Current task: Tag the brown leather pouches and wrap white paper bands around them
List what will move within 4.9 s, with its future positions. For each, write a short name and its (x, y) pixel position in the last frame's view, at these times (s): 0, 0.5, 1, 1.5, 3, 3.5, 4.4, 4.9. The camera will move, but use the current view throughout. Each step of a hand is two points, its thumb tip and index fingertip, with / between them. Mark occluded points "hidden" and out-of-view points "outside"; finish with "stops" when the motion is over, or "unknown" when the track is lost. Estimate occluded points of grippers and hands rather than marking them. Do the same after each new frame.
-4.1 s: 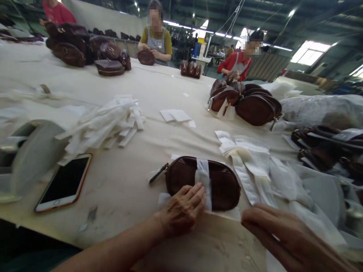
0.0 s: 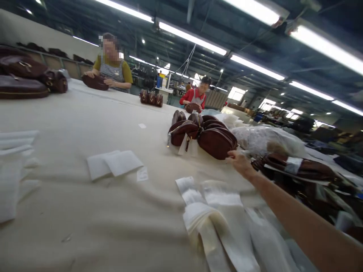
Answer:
right hand: (227, 159)/(225, 154) (215, 151)/(212, 150) unknown

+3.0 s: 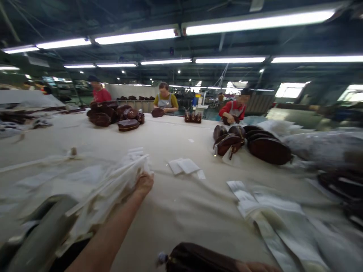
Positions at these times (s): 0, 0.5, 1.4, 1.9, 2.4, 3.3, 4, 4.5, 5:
narrow white paper strip: hidden (168, 165) outside (219, 260) outside outside outside outside outside

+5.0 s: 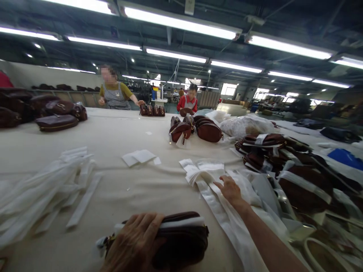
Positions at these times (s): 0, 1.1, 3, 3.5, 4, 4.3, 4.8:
brown leather pouch: (164, 242) (164, 247) outside (160, 253) (164, 234) (167, 237) (166, 240)
narrow white paper strip: (164, 224) (177, 226) (188, 256) hidden hidden hidden hidden
white paper band: (216, 181) (159, 222) (164, 268) (149, 223) (163, 208) (162, 206) (167, 208)
left hand: (160, 235)/(164, 218) (162, 236)/(163, 228) (137, 263)/(161, 250) (149, 214)/(158, 205) (167, 202)/(162, 206) (165, 203)/(161, 207) (163, 205)/(161, 206)
right hand: (216, 181)/(220, 180) (183, 201)/(177, 200) (172, 239)/(167, 230) outside (190, 252)/(188, 243) (169, 201)/(159, 197) (168, 207)/(160, 210)

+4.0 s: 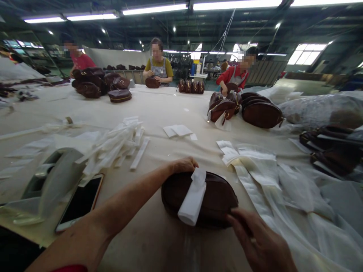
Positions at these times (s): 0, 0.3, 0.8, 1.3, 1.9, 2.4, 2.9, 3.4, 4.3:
white paper band: (199, 178) (199, 176) (203, 179) (204, 178) (201, 190) (201, 194) (199, 193) (200, 188) (202, 188)
left hand: (203, 174)/(198, 177) (201, 175)/(197, 177) (198, 176)/(196, 176) (191, 211)/(204, 205) (192, 208)/(202, 209) (192, 207)/(197, 208) (191, 204)/(200, 194) (194, 217)/(200, 209) (180, 217)/(186, 200)
right hand: (228, 224)/(225, 215) (207, 173)/(197, 168) (205, 178)/(197, 179) (206, 179)/(198, 180) (206, 187)/(196, 189) (208, 198)/(195, 197) (210, 210)/(194, 203) (214, 224)/(198, 207) (207, 219)/(200, 212)

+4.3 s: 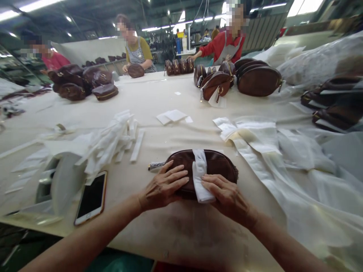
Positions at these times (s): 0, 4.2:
left hand: (183, 195)/(186, 180) (194, 192)/(206, 188)
right hand: (207, 192)/(200, 187) (259, 264)/(255, 266)

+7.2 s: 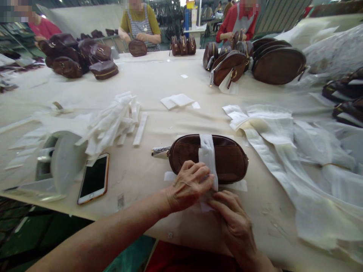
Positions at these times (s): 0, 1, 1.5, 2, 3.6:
long white paper strip: (206, 183) (204, 176) (169, 174) (170, 174) (224, 180)
left hand: (211, 182)/(214, 179) (205, 187)/(212, 183) (202, 192)/(203, 191) (208, 182)/(212, 180) (209, 182)/(218, 177)
right hand: (218, 205)/(208, 202) (219, 183)/(209, 186) (211, 163)/(208, 166) (211, 161)/(210, 166) unknown

